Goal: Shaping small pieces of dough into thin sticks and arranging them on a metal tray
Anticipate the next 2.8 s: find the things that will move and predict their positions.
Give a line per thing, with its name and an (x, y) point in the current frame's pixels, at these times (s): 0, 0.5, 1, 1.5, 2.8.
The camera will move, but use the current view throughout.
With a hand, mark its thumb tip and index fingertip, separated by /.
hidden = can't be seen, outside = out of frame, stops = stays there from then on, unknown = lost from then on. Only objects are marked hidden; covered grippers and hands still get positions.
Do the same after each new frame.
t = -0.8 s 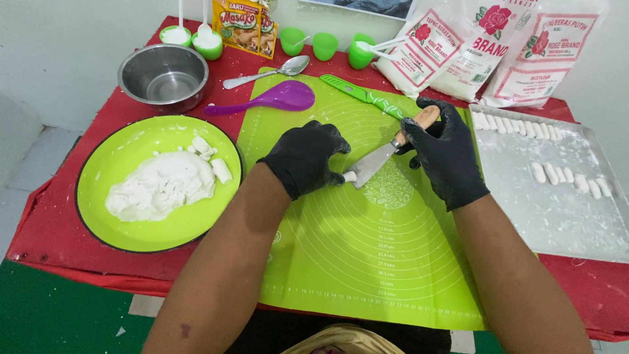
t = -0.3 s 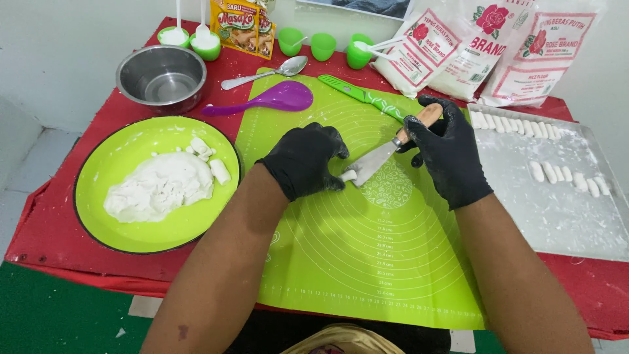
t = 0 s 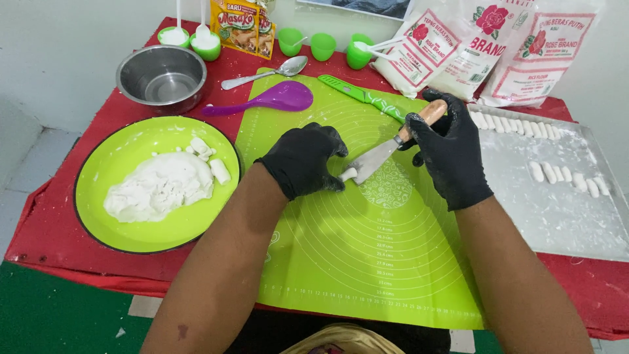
metal scraper with wooden handle: (396, 144) (391, 146) (394, 145) (429, 125) (441, 107)
small white dough piece: (348, 174) (346, 177) (352, 173) (372, 146) (370, 139)
left hand: (343, 185)/(344, 155) (339, 182)/(344, 154) (354, 179)/(348, 146) (377, 161)/(378, 132) (375, 150)/(376, 131)
right hand: (409, 112)/(424, 97) (402, 115)/(417, 101) (408, 115)/(418, 104) (456, 105)/(464, 87) (453, 112)/(464, 102)

